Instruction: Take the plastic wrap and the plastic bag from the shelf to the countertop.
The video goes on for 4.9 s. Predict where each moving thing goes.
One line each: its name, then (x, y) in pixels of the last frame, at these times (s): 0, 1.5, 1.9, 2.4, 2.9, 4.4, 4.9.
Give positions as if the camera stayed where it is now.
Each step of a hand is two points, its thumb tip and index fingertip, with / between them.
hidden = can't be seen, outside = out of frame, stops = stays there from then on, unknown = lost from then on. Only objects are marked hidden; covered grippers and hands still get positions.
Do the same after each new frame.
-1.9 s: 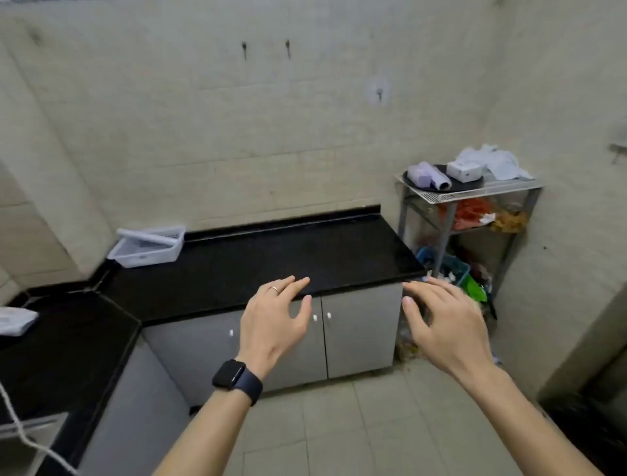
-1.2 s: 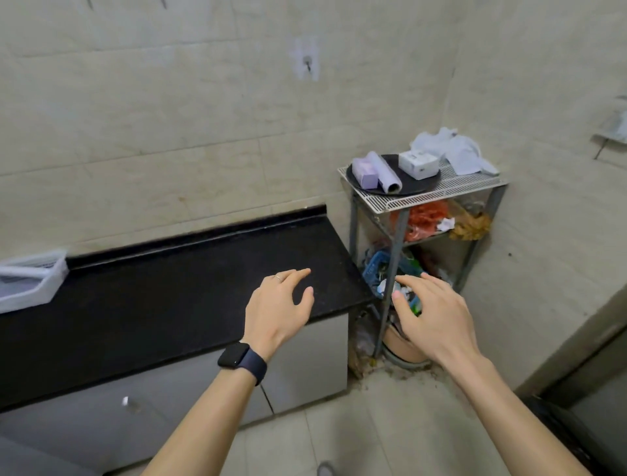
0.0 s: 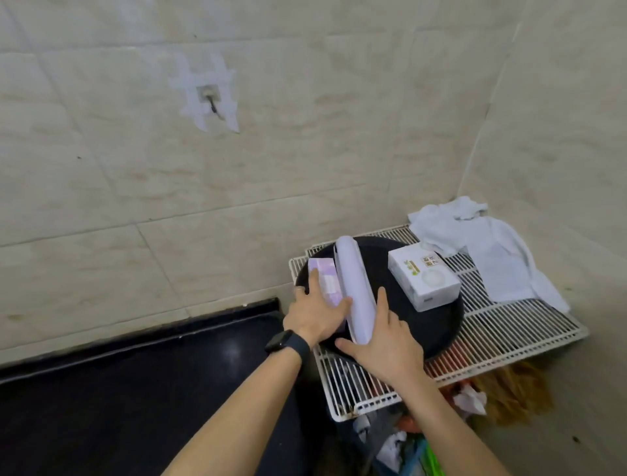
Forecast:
small purple and white cardboard box: (325, 282) outside outside outside outside stops
printed plastic wrap packaging sleeve: (356, 288) outside outside outside outside stops
white rectangular tissue pack: (424, 276) (424, 276) (424, 276) (424, 276) (424, 276) (350, 283) outside
left hand: (349, 299)/(313, 268) outside outside outside (150, 445)/(157, 395) (287, 351)/(289, 323) outside
right hand: (336, 340)/(383, 288) outside outside outside (189, 439)/(201, 406) (350, 306)/(370, 275) outside/(129, 469)

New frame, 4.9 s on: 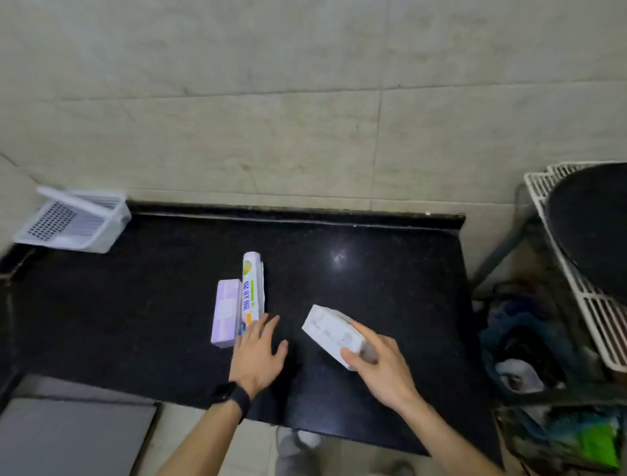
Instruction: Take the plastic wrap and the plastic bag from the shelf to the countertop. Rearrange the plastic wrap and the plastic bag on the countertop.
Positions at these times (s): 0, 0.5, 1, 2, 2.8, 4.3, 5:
small purple and white cardboard box: (226, 312) (226, 312) (226, 312) (144, 336) (9, 369) outside (6, 296)
printed plastic wrap packaging sleeve: (253, 292) (253, 292) (253, 292) (249, 308) (99, 329) (40, 284) (41, 285)
white rectangular tissue pack: (337, 336) (301, 305) (306, 312) (316, 311) stops
left hand: (285, 339)/(276, 315) (232, 328)/(224, 303) (241, 327)/(230, 300) (152, 358)/(128, 323) (12, 387)/outside outside outside
right hand: (345, 350)/(353, 317) (290, 336)/(300, 302) (290, 345)/(306, 309) (231, 328)/(262, 325) (85, 355)/(94, 351) (23, 293)/(52, 283) outside/(16, 274)

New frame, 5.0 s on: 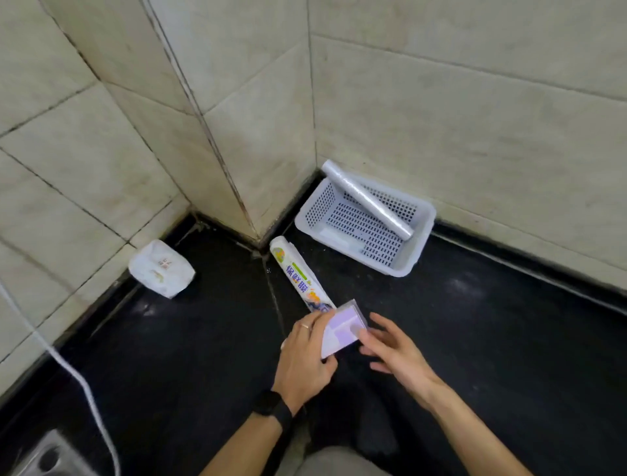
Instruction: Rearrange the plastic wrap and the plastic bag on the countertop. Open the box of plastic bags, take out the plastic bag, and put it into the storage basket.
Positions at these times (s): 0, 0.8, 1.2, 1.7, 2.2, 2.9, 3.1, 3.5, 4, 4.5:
small purple and white cardboard box: (338, 331) (453, 423) (453, 420) (457, 421) (455, 424) (450, 422) (451, 421) (460, 423) (461, 421) (450, 424)
short roll of clear plastic bags: hidden hidden hidden hidden hidden hidden hidden (452, 413) (449, 410) (430, 410)
left hand: (329, 357)/(330, 312) (469, 448)/(452, 391) (472, 446)/(477, 398) (457, 446)/(457, 393) (452, 448)/(451, 403) (445, 442)/(452, 420) (446, 443)/(460, 410) (471, 456)/(453, 376) (459, 457)/(441, 373) (419, 430)/(428, 377)
right hand: (359, 331)/(367, 313) (462, 446)/(465, 410) (474, 448)/(479, 447) (499, 424)/(491, 416) (477, 410)/(450, 406) (466, 421)/(464, 402) (467, 424)/(464, 402) (460, 433)/(476, 399) (462, 433)/(482, 400) (468, 438)/(480, 413)

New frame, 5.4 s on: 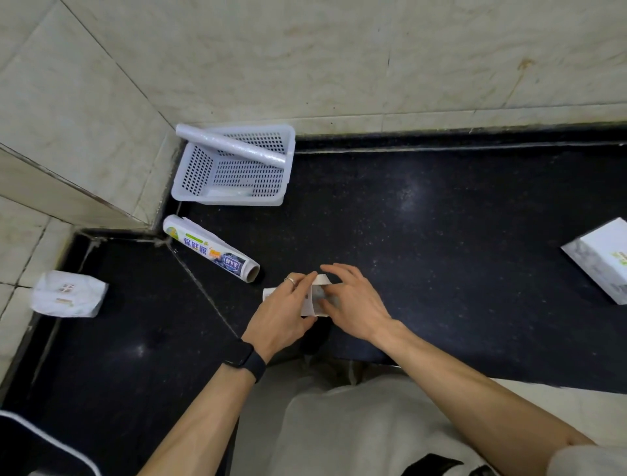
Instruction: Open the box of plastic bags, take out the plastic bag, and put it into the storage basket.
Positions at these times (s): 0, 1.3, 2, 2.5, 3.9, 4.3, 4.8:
small purple and white cardboard box: (302, 299) (280, 296) (299, 282) stops
short roll of clear plastic bags: hidden (338, 294) (374, 265) (310, 253) (264, 199) (257, 199) (255, 199)
left hand: (317, 312)/(313, 268) (310, 301)/(310, 260) (336, 244)/(332, 221) (279, 240)/(279, 228) (204, 191)/(202, 179) stops
right hand: (323, 298)/(320, 297) (352, 288)/(347, 278) (402, 268)/(403, 253) (332, 240)/(325, 232) (266, 189)/(268, 183) (253, 196)/(247, 192) (256, 199)/(249, 192)

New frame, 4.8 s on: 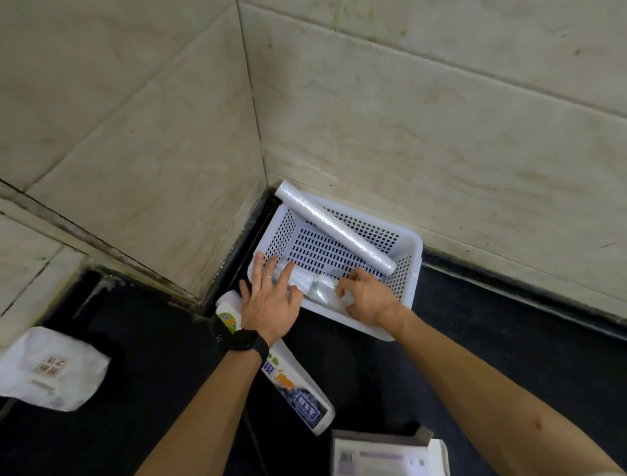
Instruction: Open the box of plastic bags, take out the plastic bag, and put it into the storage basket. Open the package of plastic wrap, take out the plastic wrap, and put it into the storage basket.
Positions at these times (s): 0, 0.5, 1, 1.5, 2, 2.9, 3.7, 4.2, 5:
printed plastic wrap packaging sleeve: (278, 368) (278, 368) (278, 368) (274, 368) (293, 391) (373, 401) (297, 380) (300, 353) (300, 353)
short roll of clear plastic bags: (333, 293) (345, 297) stops
thick roll of plastic wrap: hidden hidden hidden hidden hidden (415, 387) (400, 301) (331, 241) (326, 235)
left hand: (291, 285)/(289, 261) (308, 295)/(301, 267) (333, 417)/(313, 384) (316, 397)/(276, 388) (337, 467)/(319, 428) outside/(368, 452) (272, 397)/(272, 355) (286, 274)/(260, 238) (288, 274)/(261, 238)
right hand: (348, 309)/(340, 296) (371, 319)/(362, 306) (433, 456)/(421, 424) outside/(399, 441) (410, 473)/(402, 437) (423, 442)/(425, 411) (409, 326)/(415, 290) (336, 259)/(341, 230) (355, 265)/(349, 227)

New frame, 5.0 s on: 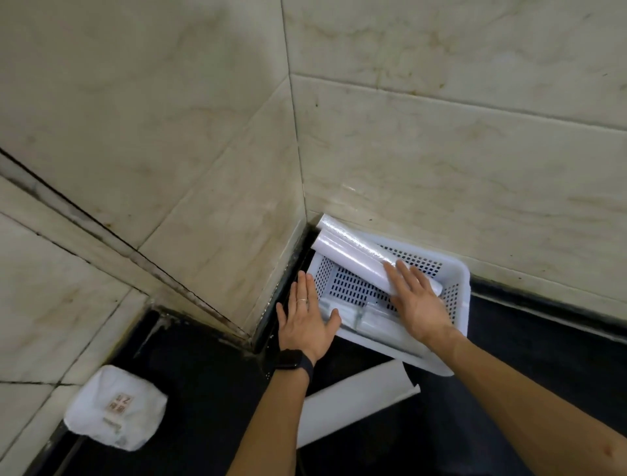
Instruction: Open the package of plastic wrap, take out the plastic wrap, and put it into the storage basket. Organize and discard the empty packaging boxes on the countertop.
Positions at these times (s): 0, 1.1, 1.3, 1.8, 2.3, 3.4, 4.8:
white rectangular tissue pack: hidden outside outside outside outside (208, 389) (208, 389)
left hand: (335, 308)/(306, 273) outside outside outside outside outside/(194, 460) (344, 315)/(347, 300)
right hand: (401, 298)/(392, 259) outside outside outside outside (240, 431)/(241, 380) (409, 335)/(406, 323)

